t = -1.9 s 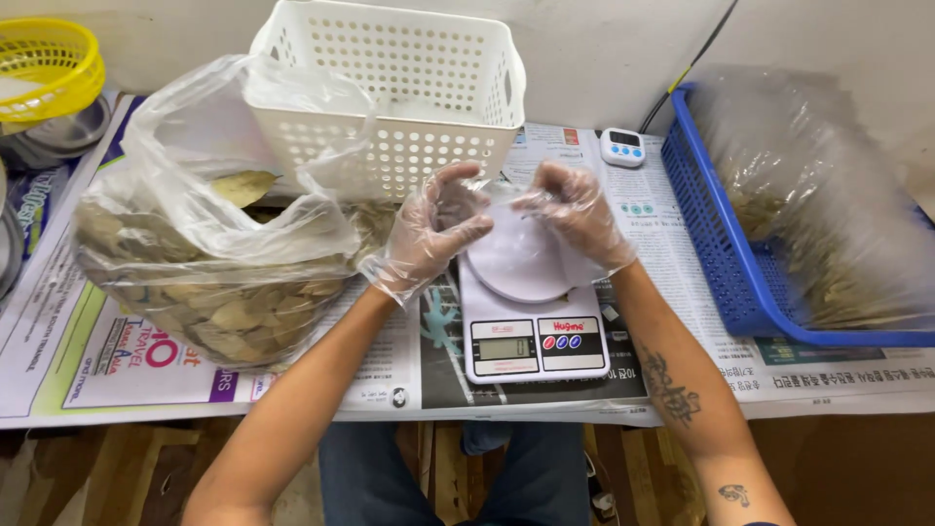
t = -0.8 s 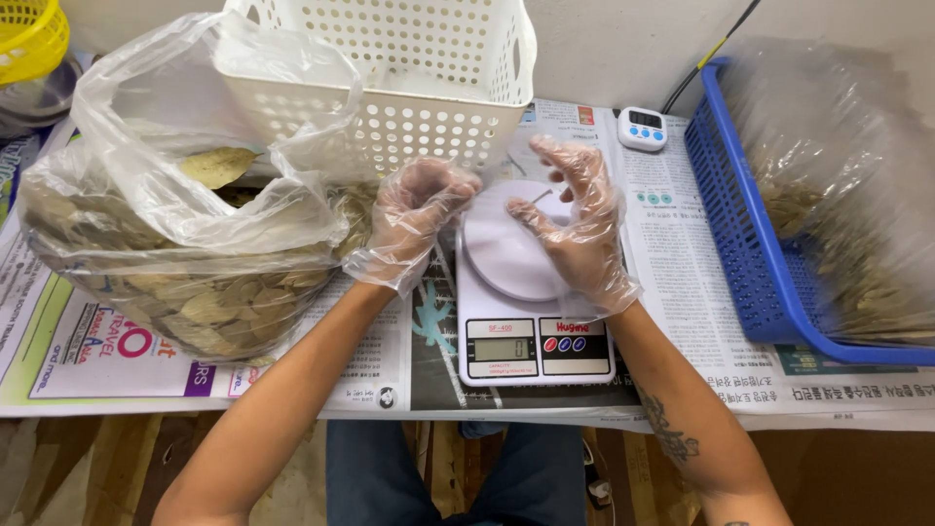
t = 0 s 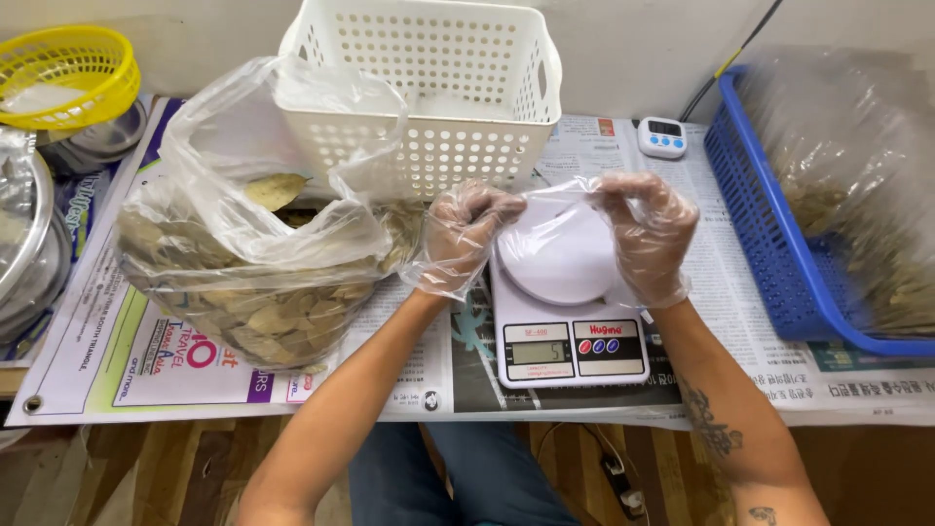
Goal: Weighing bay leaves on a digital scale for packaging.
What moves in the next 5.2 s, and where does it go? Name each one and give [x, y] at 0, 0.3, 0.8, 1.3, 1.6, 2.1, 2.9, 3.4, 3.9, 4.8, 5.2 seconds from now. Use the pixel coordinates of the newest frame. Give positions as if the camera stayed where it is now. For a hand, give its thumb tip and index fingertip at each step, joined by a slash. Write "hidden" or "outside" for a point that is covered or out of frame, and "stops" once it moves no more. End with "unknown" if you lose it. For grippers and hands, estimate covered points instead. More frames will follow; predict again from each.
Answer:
small clear plastic pouch: [552, 226] [555, 219] [535, 216] [536, 219] [536, 209] [537, 209] [559, 228] [532, 197] [510, 172] [528, 164] [530, 166]
left hand: [532, 200]/[524, 200] [521, 185]/[511, 193] [508, 193]/[493, 202] [519, 200]/[501, 202] [522, 201]/[497, 180] [538, 221]/[514, 154] [551, 247]/[589, 188] [512, 251]/[496, 195] [519, 253]/[502, 201] [502, 212]/[528, 218] [527, 239]/[523, 200]
right hand: [580, 185]/[596, 187] [580, 187]/[597, 188] [555, 208]/[577, 197] [550, 217]/[589, 189] [558, 214]/[577, 196] [592, 209]/[543, 189] [638, 171]/[525, 180] [342, 186]/[325, 180] [315, 224]/[309, 240] [349, 230]/[330, 234] [366, 234]/[344, 247]

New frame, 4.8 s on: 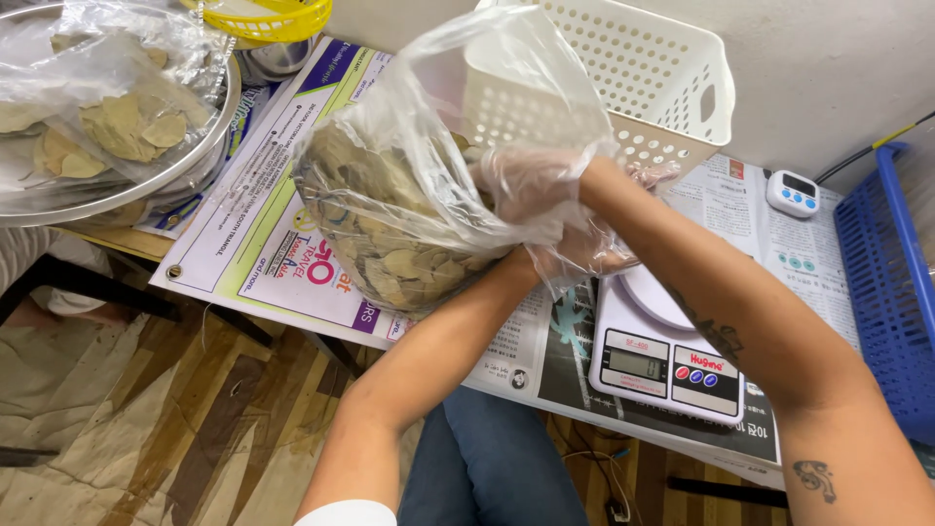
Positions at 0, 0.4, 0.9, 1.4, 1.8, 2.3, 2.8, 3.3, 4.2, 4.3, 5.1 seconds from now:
small clear plastic pouch: [650, 178] [649, 181] [633, 188] [629, 187] [624, 185] [630, 190] [638, 197] [638, 198] [651, 216] stops
handful of dried bay leaves: hidden hidden hidden [511, 137] [502, 139] [490, 141] [629, 60] [788, 268] [688, 273] stops
left hand: [612, 218]/[628, 232] [626, 251]/[627, 213] [596, 219]/[570, 201] [612, 243]/[593, 204] [592, 186]/[549, 162] [630, 252]/[617, 192] [647, 246]/[647, 167] [662, 210]/[648, 144] [661, 250]/[666, 186] [667, 251]/[671, 187] [668, 250]/[662, 186]
right hand: [479, 189]/[461, 189] [491, 199]/[466, 205] [482, 204]/[470, 199] [506, 155]/[492, 148] [464, 193]/[447, 193] [476, 132]/[472, 124] [603, 45]/[593, 34] [765, 262]/[742, 255] [693, 266]/[703, 199] [704, 255]/[707, 195] [753, 359]/[760, 332]

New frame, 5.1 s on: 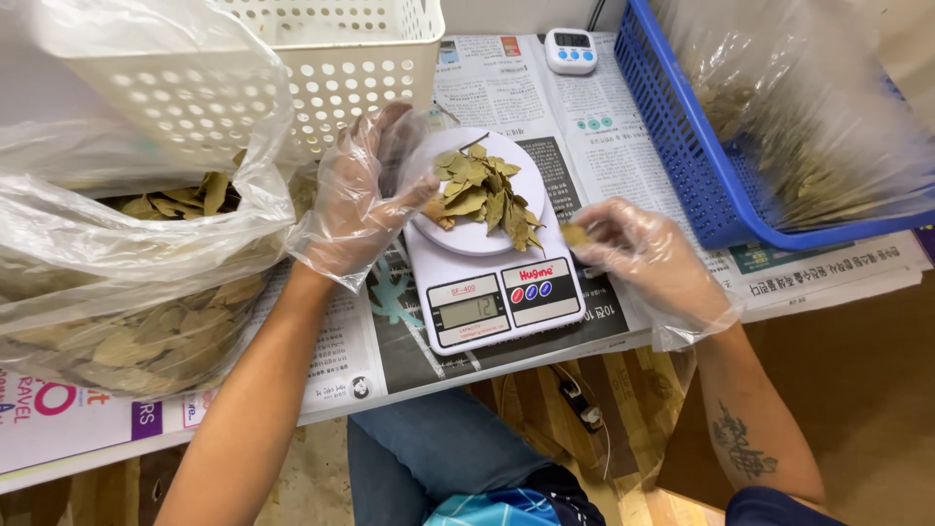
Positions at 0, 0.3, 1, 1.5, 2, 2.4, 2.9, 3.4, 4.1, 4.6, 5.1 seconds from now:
small clear plastic pouch: [416, 143] [409, 135] [399, 141] [396, 145] [375, 133] [365, 130] [372, 130] [400, 148] [387, 137] [386, 137] [418, 166]
handful of dried bay leaves: [485, 194] [485, 194] [485, 194] [485, 194] [445, 190] [447, 179] [447, 180] [470, 196] [447, 191] [448, 188] [480, 192]
thin dark leaf stem: [475, 140] [475, 140] [472, 140] [443, 117] stops
single dried bay leaf: [576, 235] [536, 168] hidden hidden hidden hidden hidden hidden hidden hidden hidden
left hand: [446, 181]/[412, 110] [424, 171]/[395, 99] [416, 182]/[404, 102] [423, 187]/[399, 108] [422, 153]/[397, 92] [353, 130]/[367, 91] [355, 127]/[359, 89] [443, 165]/[404, 109] [415, 153]/[390, 104] [414, 146]/[389, 100] [443, 183]/[410, 121]
right hand: [571, 254]/[572, 221] [547, 179]/[550, 161] [479, 130]/[475, 126] [515, 133]/[513, 99] [428, 254]/[411, 182] [432, 189]/[435, 167] [431, 203]/[436, 183] [534, 166]/[505, 112] [436, 205]/[434, 179] [433, 211]/[422, 180] [522, 186]/[511, 117]

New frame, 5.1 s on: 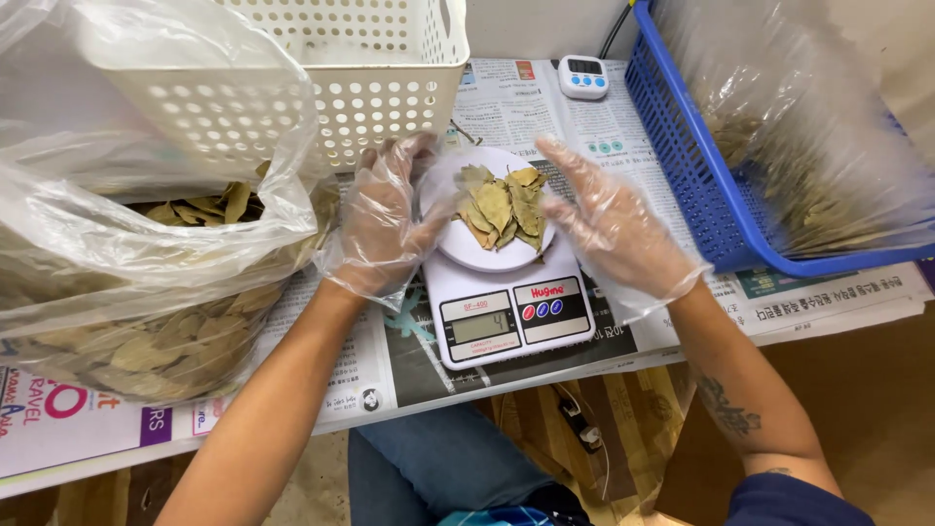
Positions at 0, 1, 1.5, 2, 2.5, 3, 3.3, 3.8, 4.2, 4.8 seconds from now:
small clear plastic pouch: [438, 178] [408, 149] [432, 162] [429, 165] [426, 161] [424, 162] [426, 162] [430, 159] [431, 161] [419, 163]
handful of dried bay leaves: [501, 206] [455, 195] [497, 203] [497, 203] [484, 201] [479, 193] [476, 186] [497, 197] stops
small bunch of dried bay leaves: hidden hidden hidden hidden hidden hidden hidden [543, 150] [534, 135] [456, 121]
left hand: [463, 196]/[432, 135] [438, 159]/[401, 113] [453, 184]/[412, 114] [440, 182]/[407, 122] [444, 176]/[406, 116] [462, 190]/[416, 114] [456, 188]/[413, 114] [454, 194]/[412, 111] [466, 201]/[409, 106] [460, 196]/[422, 119]
right hand: [544, 202]/[532, 135] [444, 203]/[434, 186] [531, 177]/[530, 146] [535, 210]/[507, 163] [479, 232]/[499, 173] [489, 209]/[504, 189] [500, 213]/[497, 185] [538, 152]/[526, 148] [532, 147]/[522, 114] [462, 146]/[432, 121]

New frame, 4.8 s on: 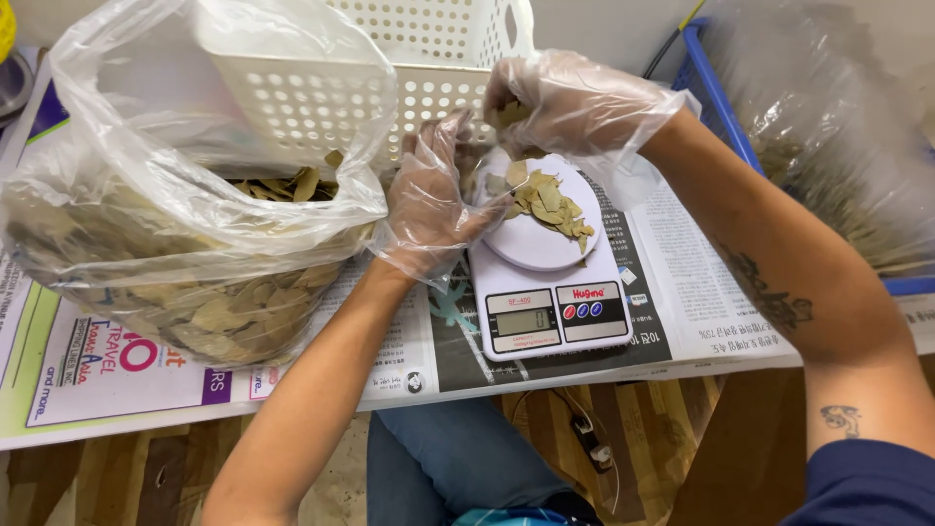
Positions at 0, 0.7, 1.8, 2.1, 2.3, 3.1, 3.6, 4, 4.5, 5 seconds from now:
small clear plastic pouch: [475, 164] [478, 161] [512, 140] [514, 146] [514, 147] [496, 141] [467, 108] [451, 104] [454, 102] [465, 104]
handful of dried bay leaves: [546, 203] [546, 203] [546, 203] [546, 203] [546, 203] [546, 203] [546, 203] [512, 195] [552, 198] [533, 212]
small bunch of dried bay leaves: [517, 126] [478, 168] [505, 134] [508, 141] [507, 145] [490, 137] [463, 112] [447, 107] [450, 103] [462, 108]
left hand: [511, 198]/[481, 124] [513, 197]/[461, 111] [508, 158]/[499, 142] [513, 169]/[506, 152] [517, 177]/[504, 153] [510, 167]/[504, 149] [457, 135]/[446, 118] [444, 123]/[440, 127] [446, 121]/[443, 129] [455, 125]/[452, 125]
right hand: [520, 150]/[495, 125] [518, 149]/[494, 101] [560, 135]/[549, 127] [602, 125]/[578, 127] [553, 170]/[525, 157] [544, 157]/[523, 135] [600, 100]/[589, 95] [496, 236]/[471, 183] [602, 145]/[545, 139] [521, 240]/[509, 193]

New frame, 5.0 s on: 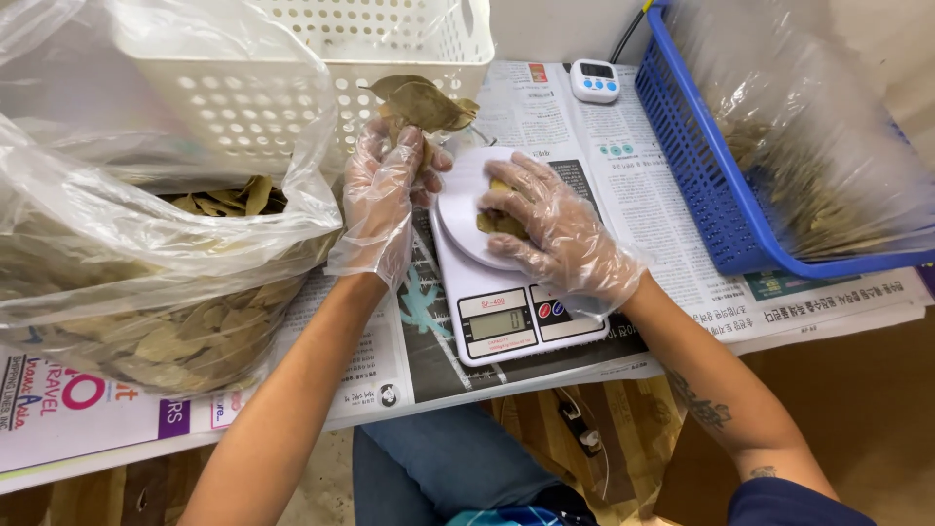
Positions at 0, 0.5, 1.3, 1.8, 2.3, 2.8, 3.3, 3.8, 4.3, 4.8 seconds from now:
handful of dried bay leaves: [503, 213] [495, 216] [522, 220] [522, 220] [494, 207] [492, 194] [513, 202] [505, 205] [484, 198] [490, 187]
left hand: [415, 126]/[412, 125] [420, 127]/[416, 129] [417, 124]/[415, 126] [416, 124]/[416, 126] [415, 127]/[411, 125] [416, 124]/[413, 123] [419, 124]/[417, 127] [422, 129]/[422, 136] [424, 131]/[426, 140] [423, 132]/[424, 132]
right hand: [491, 244]/[476, 194] [493, 242]/[468, 210] [578, 226]/[574, 214] [558, 209]/[550, 183] [500, 256]/[466, 215] [484, 215]/[466, 186] [525, 212]/[498, 181] [564, 237]/[493, 182] [529, 230]/[475, 200] [510, 181]/[488, 167]

